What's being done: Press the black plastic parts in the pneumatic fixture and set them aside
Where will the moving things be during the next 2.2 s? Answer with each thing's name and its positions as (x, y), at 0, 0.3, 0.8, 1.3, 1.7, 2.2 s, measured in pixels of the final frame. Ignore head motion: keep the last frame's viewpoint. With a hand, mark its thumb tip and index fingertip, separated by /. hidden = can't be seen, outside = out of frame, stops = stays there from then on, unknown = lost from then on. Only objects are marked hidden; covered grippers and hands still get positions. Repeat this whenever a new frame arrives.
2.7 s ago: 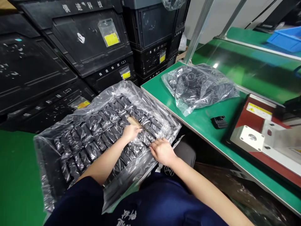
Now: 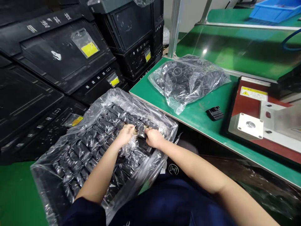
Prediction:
small clear plastic wrappers: (130, 144) (134, 142) (136, 142) (118, 148) hidden hidden
left hand: (135, 129)/(136, 130) (142, 129)/(140, 135) (139, 131)/(140, 134) (127, 131)/(119, 138) (156, 143)/(151, 140) (153, 142)/(146, 142)
right hand: (149, 138)/(146, 134) (151, 144)/(148, 141) (153, 145)/(151, 137) (154, 137)/(158, 136) (151, 129)/(159, 135) (172, 131)/(177, 137)

